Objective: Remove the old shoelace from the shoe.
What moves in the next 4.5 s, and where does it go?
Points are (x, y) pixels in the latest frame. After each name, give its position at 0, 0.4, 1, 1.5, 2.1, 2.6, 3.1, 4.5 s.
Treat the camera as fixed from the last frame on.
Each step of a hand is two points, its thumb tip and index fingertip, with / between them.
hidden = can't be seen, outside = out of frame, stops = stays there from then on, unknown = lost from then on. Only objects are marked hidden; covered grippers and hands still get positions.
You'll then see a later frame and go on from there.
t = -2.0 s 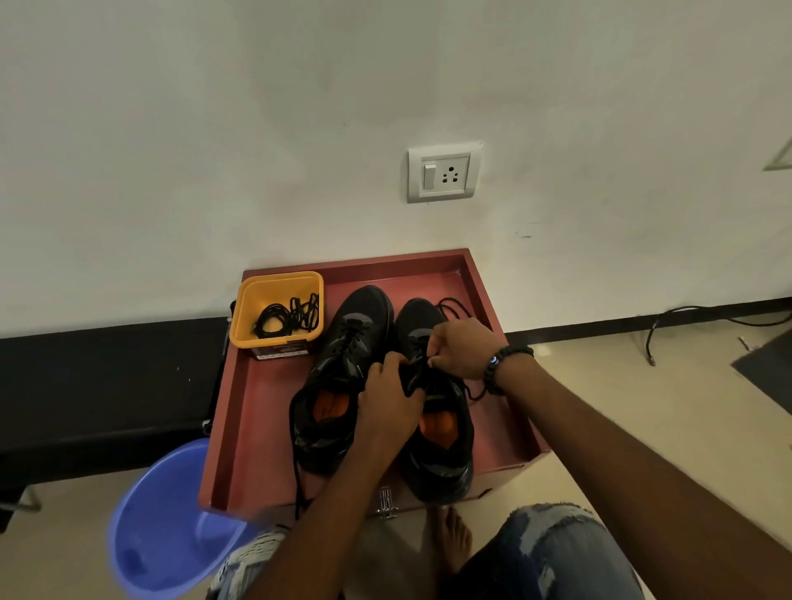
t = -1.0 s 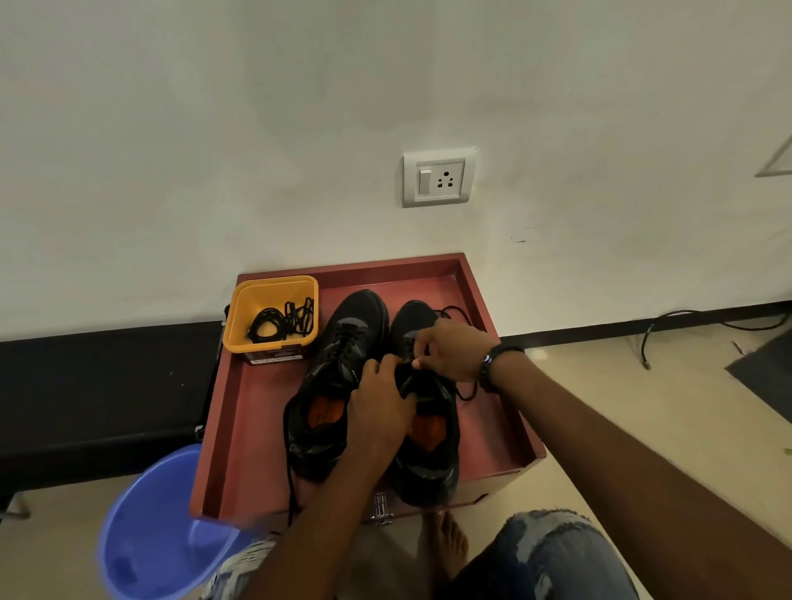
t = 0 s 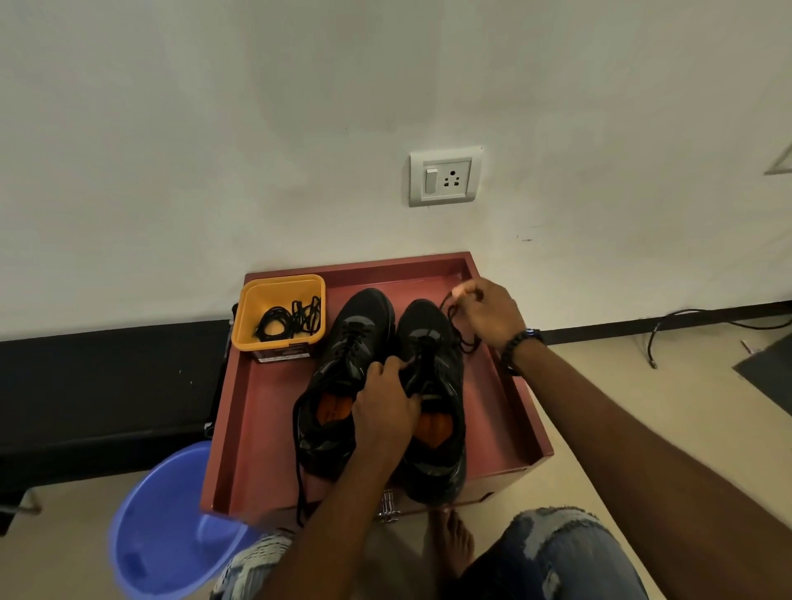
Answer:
black shoelace: (455, 317) (424, 360) (419, 354) (433, 292) (459, 309) (435, 308) (437, 366) (428, 345)
black sneaker with orange insole: (431, 401) (430, 403) (431, 403) (431, 403) (432, 405) (431, 403) (435, 418) (436, 419)
left hand: (417, 387)/(407, 361) (420, 381)/(406, 360) (428, 379)/(416, 369) (426, 381)/(417, 382) (429, 383)/(411, 370) (427, 381)/(412, 373) (421, 368)/(416, 358) (433, 383)/(419, 364)
right hand: (454, 290)/(451, 295) (419, 352)/(405, 347) (422, 351)/(388, 348) (432, 256)/(433, 265) (417, 361)/(422, 363) (440, 294)/(447, 285) (438, 359)/(435, 359) (422, 326)/(436, 339)

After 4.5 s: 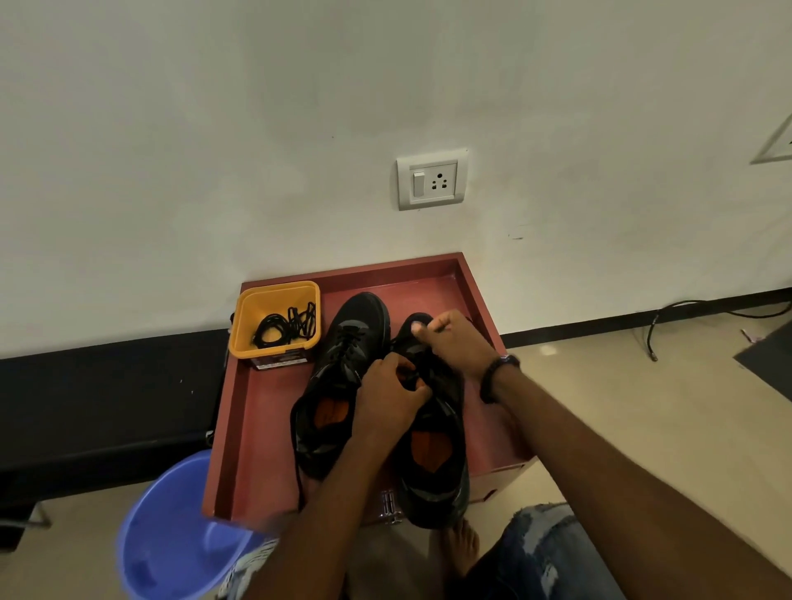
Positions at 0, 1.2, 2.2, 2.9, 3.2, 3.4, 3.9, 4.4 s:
black shoelace: (421, 345) (434, 353) (472, 313) (440, 307) (443, 308) (442, 309) (441, 309) (420, 309)
right hand: (414, 327)/(428, 340) (435, 370)/(445, 328) (492, 246)/(492, 244) (424, 357)/(428, 358) (420, 357)/(419, 357) (418, 358)/(420, 363) (409, 380)/(427, 379) (411, 354)/(433, 352)

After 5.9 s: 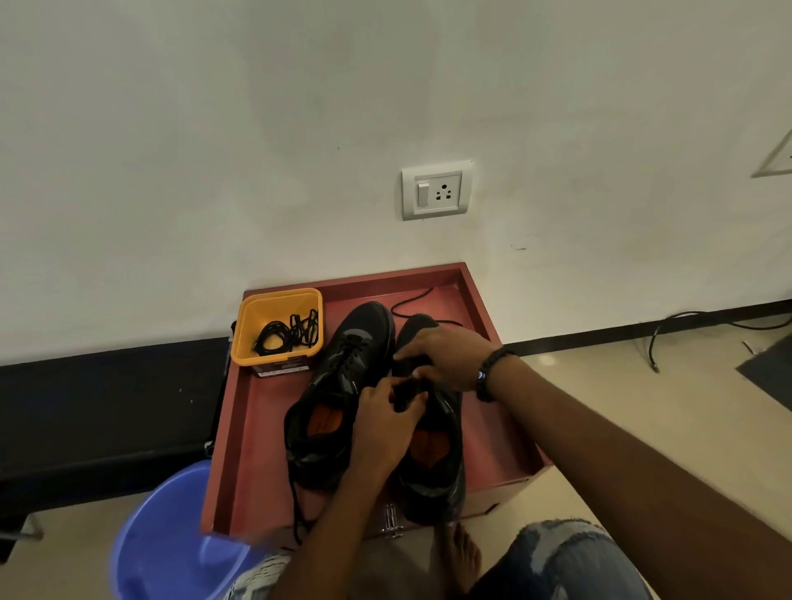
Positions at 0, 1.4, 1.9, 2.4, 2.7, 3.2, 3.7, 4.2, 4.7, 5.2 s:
black shoelace: (415, 314) (405, 310) (405, 310) (451, 346) (410, 309) (464, 354) (443, 341) (441, 334) (399, 315) (392, 328)
left hand: (422, 390)/(404, 376) (426, 389)/(408, 375) (427, 391)/(408, 377) (416, 393)/(404, 379) (416, 364)/(423, 348) (415, 356)/(411, 360) (415, 343)/(419, 354) (432, 340)/(422, 362) (387, 282)/(400, 298) (357, 288)/(368, 314)
right hand: (411, 364)/(396, 356) (433, 345)/(422, 320) (415, 341)/(411, 339) (455, 329)/(462, 312) (436, 351)/(435, 358) (484, 366)/(488, 361) (422, 393)/(442, 365) (419, 398)/(441, 360) stops

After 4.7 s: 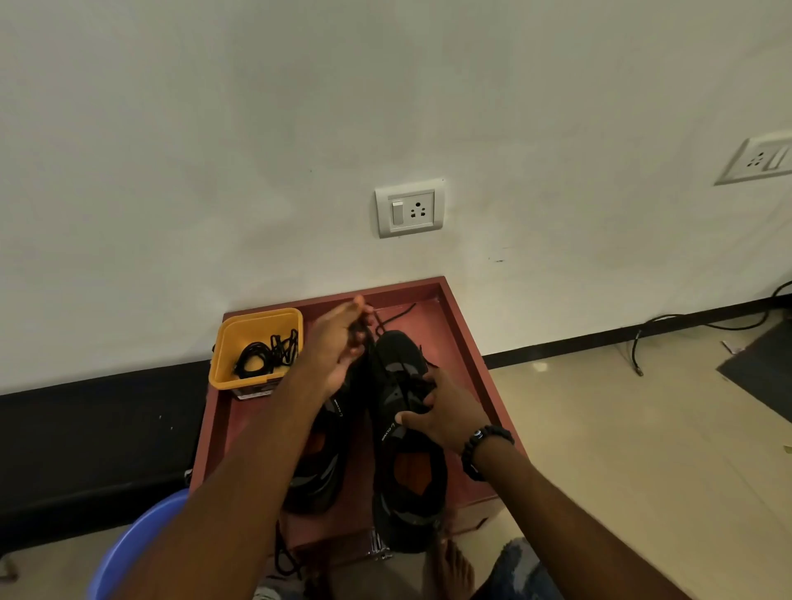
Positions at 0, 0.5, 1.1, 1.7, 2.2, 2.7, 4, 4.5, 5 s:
black shoelace: (375, 334) (369, 347) (400, 325) (393, 324) (355, 347) (394, 323) (414, 373) (382, 336) (400, 330)
left hand: (362, 301)/(375, 317) (332, 309)/(344, 334) (407, 382)/(406, 377) (398, 379)/(411, 364) (296, 325)/(297, 327) (398, 373)/(400, 375) (409, 403)/(380, 382) (406, 403)/(377, 383) (409, 406)/(379, 389)
right hand: (398, 416)/(421, 375) (398, 414)/(418, 372) (398, 413)/(418, 373) (399, 415)/(417, 369) (394, 418)/(423, 359) (398, 417)/(424, 362) (421, 357)/(421, 359) (386, 338)/(386, 343) (392, 385)/(375, 376)

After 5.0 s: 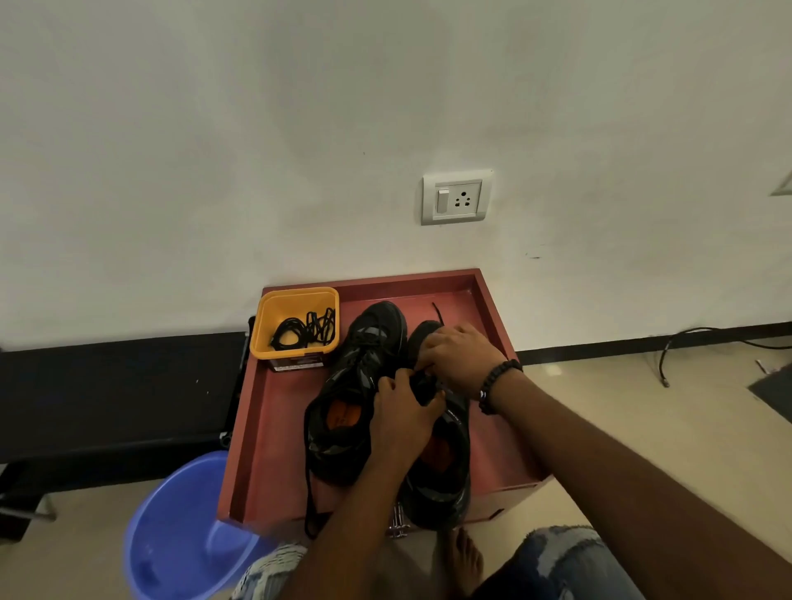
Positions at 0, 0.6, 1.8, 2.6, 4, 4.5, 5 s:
black shoelace: (438, 317) (479, 420) (444, 289) (439, 334) (466, 344) (430, 321) (468, 334)
left hand: (443, 390)/(413, 372) (437, 384)/(414, 373) (435, 391)/(411, 374) (428, 395)/(410, 364) (422, 409)/(407, 359) (431, 419)/(413, 367) (441, 401)/(415, 352)
right hand: (426, 369)/(410, 359) (430, 368)/(406, 353) (445, 238)/(447, 236) (458, 373)/(457, 376) (477, 311)/(477, 304) (448, 379)/(451, 372) (478, 293)/(479, 289)

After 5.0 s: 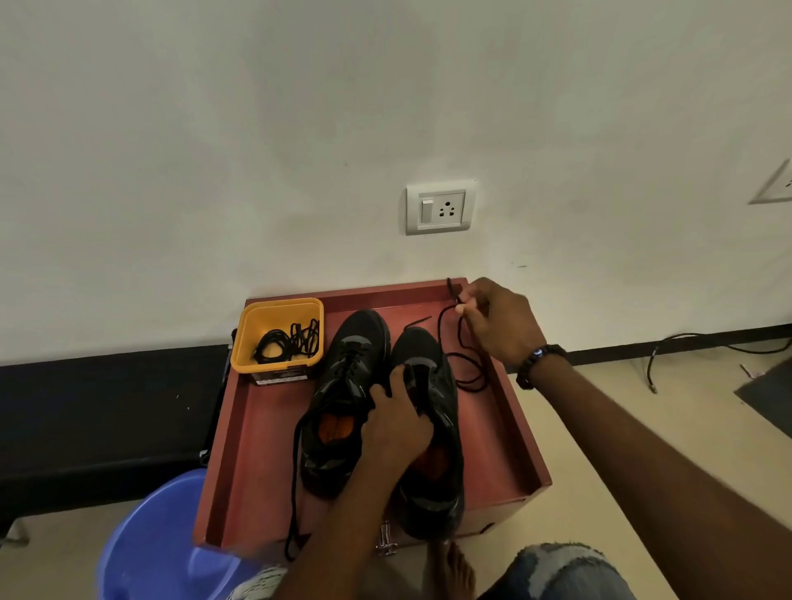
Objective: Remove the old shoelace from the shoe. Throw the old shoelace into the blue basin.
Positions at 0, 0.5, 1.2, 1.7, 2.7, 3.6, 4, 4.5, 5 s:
black shoelace: (453, 345) (447, 331) (420, 361) (433, 331) (412, 333) (392, 332) (333, 350) (63, 543) (126, 575)
left hand: (427, 414)/(400, 364) (428, 314)/(426, 338) (433, 400)/(414, 372) (460, 344)/(437, 310) (414, 315)/(436, 315) (369, 301)/(393, 308) (338, 342)/(347, 366) (55, 516)/(68, 525) (87, 545)/(105, 537)
right hand: (462, 304)/(463, 300) (454, 334)/(448, 317) (436, 340)/(445, 351) (420, 305)/(430, 319) (412, 296)/(405, 293) (420, 341)/(408, 357) (341, 326)/(340, 322) (78, 513)/(76, 517) (120, 527)/(140, 495)

